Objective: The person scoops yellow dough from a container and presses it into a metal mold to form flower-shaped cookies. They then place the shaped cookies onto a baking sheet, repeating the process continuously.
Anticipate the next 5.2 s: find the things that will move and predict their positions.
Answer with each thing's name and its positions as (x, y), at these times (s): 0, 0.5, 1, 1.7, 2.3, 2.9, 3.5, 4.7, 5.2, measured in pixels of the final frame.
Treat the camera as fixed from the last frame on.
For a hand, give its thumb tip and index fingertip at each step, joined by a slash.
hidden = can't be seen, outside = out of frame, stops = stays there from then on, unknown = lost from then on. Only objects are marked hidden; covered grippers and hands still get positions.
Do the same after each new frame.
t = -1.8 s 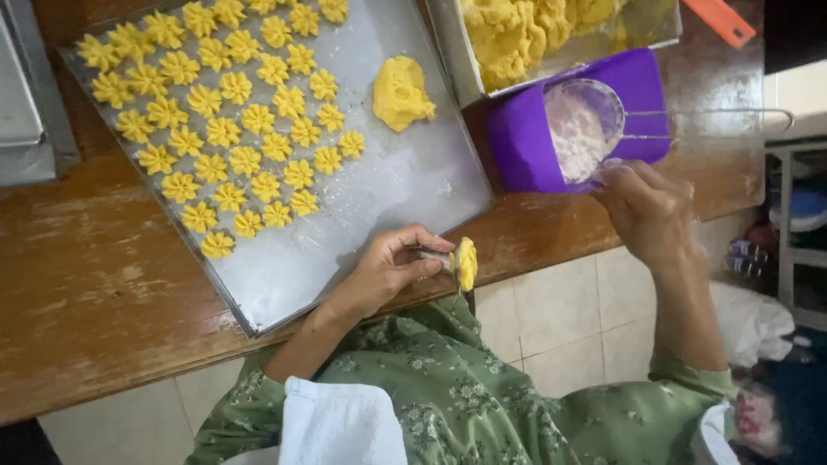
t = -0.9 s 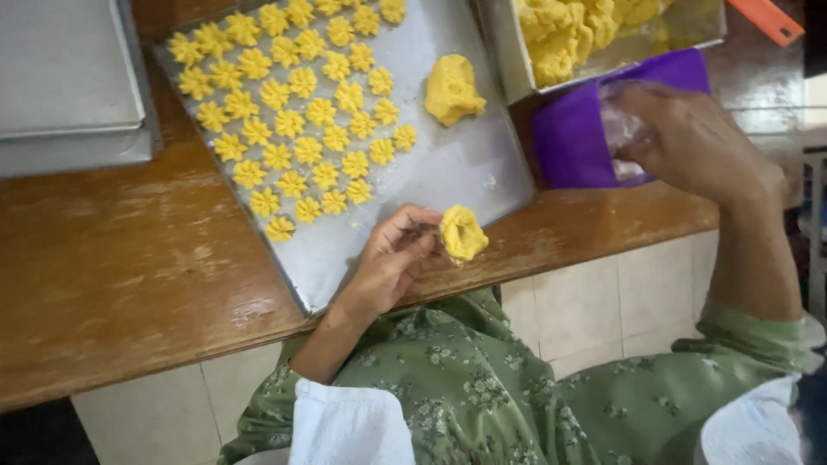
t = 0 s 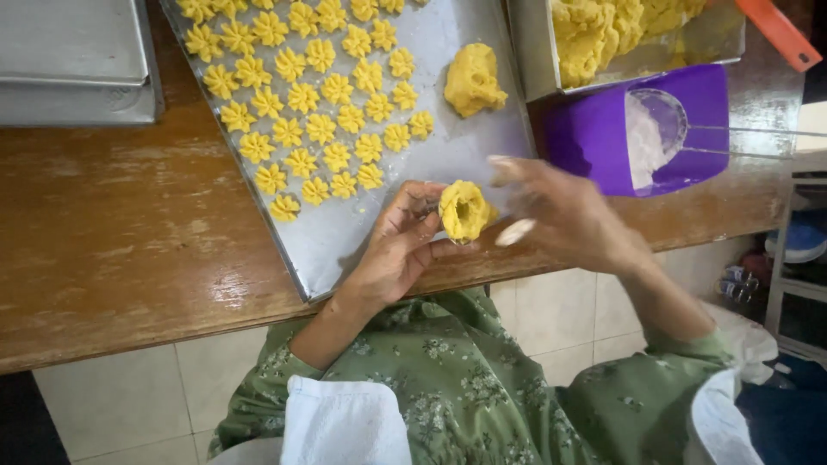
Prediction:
metal cookie nozzle mold with dough: (460, 211) (447, 207) (439, 204) (428, 197) (422, 179) (410, 176) (410, 176) (412, 178) (426, 184)
left hand: (437, 213)/(444, 190) (432, 212)/(435, 188) (430, 213)/(431, 182) (415, 231)/(417, 188) (417, 256)/(415, 186) (403, 267)/(406, 192) (398, 263)/(405, 185) (405, 266)/(411, 195) (423, 270)/(423, 198)
right hand: (497, 235)/(498, 188) (476, 214)/(474, 194) (460, 213)/(463, 203) (448, 204)/(439, 180) (428, 196)/(406, 173) (443, 175)/(404, 178) (433, 175)/(409, 178) (425, 180)/(403, 176) (429, 187)/(410, 173)

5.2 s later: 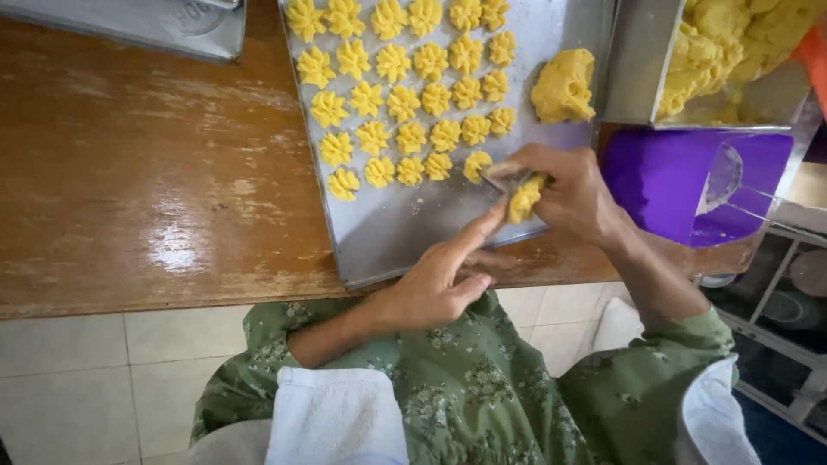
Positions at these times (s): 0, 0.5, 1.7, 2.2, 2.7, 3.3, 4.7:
metal cookie nozzle mold with dough: (509, 187) (503, 175) (537, 208) (578, 227) (568, 225) (526, 192) (554, 176)
left hand: (489, 278)/(507, 203) (482, 262)/(470, 174) (505, 236)/(512, 180) (530, 218)/(533, 209) (535, 207)/(536, 197) (533, 182)/(526, 178) (537, 244)/(552, 179)
right hand: (503, 188)/(492, 171) (498, 174)/(486, 142) (517, 211)/(520, 169) (570, 219)/(565, 199) (555, 222)/(568, 198) (555, 195)/(546, 185) (560, 194)/(566, 170)

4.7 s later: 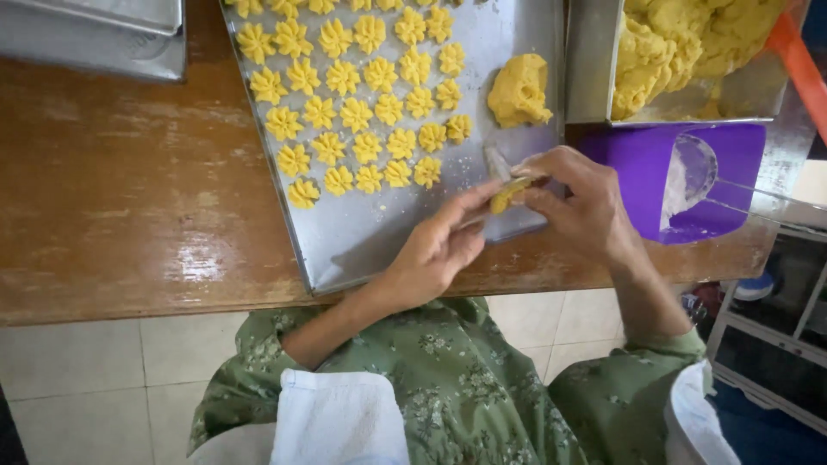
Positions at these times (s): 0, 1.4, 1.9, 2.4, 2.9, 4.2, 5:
metal cookie nozzle mold with dough: (504, 178) (479, 176) (480, 177) (476, 176) (493, 178) (434, 236) (425, 246)
lump of yellow dough: (519, 90) (519, 90) (519, 90) (519, 90) (519, 90) (524, 75) (496, 87)
left hand: (489, 245)/(499, 181) (452, 263)/(471, 184) (454, 264)/(474, 186) (452, 262)/(468, 180) (461, 267)/(486, 192) (424, 242)/(439, 224) (412, 253)/(429, 236)
right hand: (514, 196)/(520, 172) (481, 175)/(477, 167) (473, 173)/(477, 168) (469, 166)/(475, 167) (484, 174)/(491, 164) (545, 84)/(546, 54) (532, 93)/(514, 84)

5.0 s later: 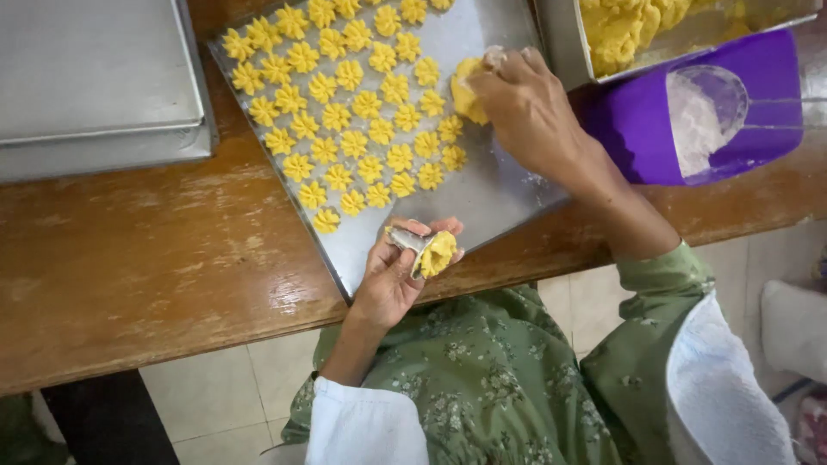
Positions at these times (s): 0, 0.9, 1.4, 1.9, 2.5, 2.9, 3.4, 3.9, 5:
metal cookie nozzle mold with dough: (423, 247) (417, 244) (421, 246) (427, 253) (434, 252) (435, 252) (438, 251) (432, 251) (422, 220)
lump of yellow dough: (472, 89) (497, 177) (546, 137) hidden hidden hidden hidden hidden hidden
left hand: (410, 254)/(426, 237) (402, 245)/(418, 227) (411, 250)/(425, 233) (419, 259)/(432, 240) (424, 255)/(437, 238) (422, 256)/(437, 239) (425, 257)/(438, 238) (423, 255)/(437, 238) (397, 217)/(414, 190)
right hand: (496, 85)/(478, 83) (502, 196)/(503, 172) (547, 148)/(541, 102) outside (711, 23)/outside (679, 143)/(668, 128) (720, 146)/(697, 129) outside (514, 182)/(507, 157)

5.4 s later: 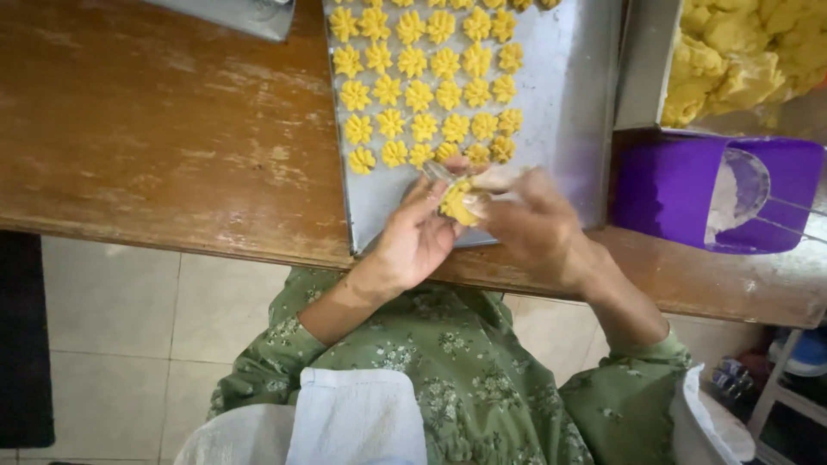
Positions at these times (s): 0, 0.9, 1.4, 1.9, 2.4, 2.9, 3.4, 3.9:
metal cookie nozzle mold with dough: (448, 191) (395, 209) (372, 204) (369, 204) (371, 204) (370, 203) (370, 204) (418, 220)
left hand: (440, 185)/(459, 158) (381, 285)/(395, 227) (359, 288)/(368, 215) (351, 286)/(364, 208) (353, 289)/(368, 212) (356, 290)/(369, 217) (352, 292)/(363, 218) (396, 276)/(408, 210)
right hand: (480, 218)/(481, 203) (414, 232)/(390, 204) (386, 211)/(370, 202) (396, 203)/(375, 207) (388, 207)/(381, 212) (380, 201)/(378, 211) (381, 205)/(386, 213) (417, 213)/(428, 196)

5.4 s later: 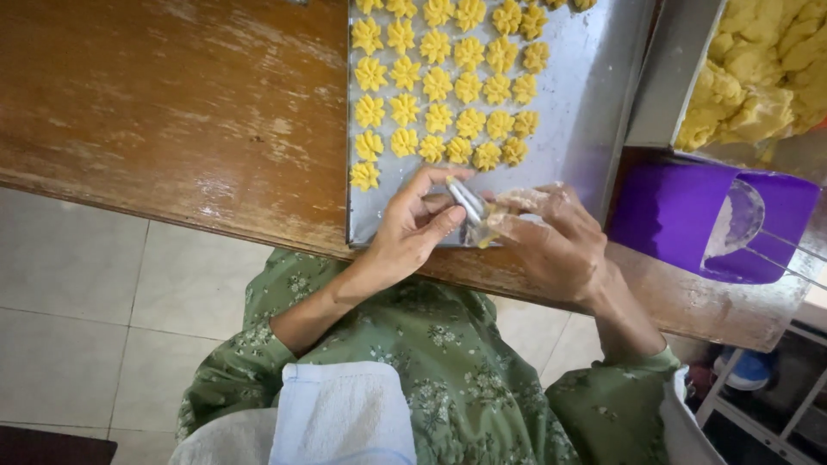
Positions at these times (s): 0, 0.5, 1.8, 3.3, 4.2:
metal cookie nozzle mold with dough: (470, 209) (477, 222) (434, 208) (403, 188) (404, 190)
left hand: (467, 208)/(471, 168) (453, 192)/(462, 191) (421, 187)/(443, 163) (367, 268)/(393, 199) (370, 280)/(398, 207)
right hand: (500, 230)/(497, 221) (505, 235)/(502, 229) (441, 238)/(455, 202) (429, 186)/(404, 181) (410, 188)/(409, 195)

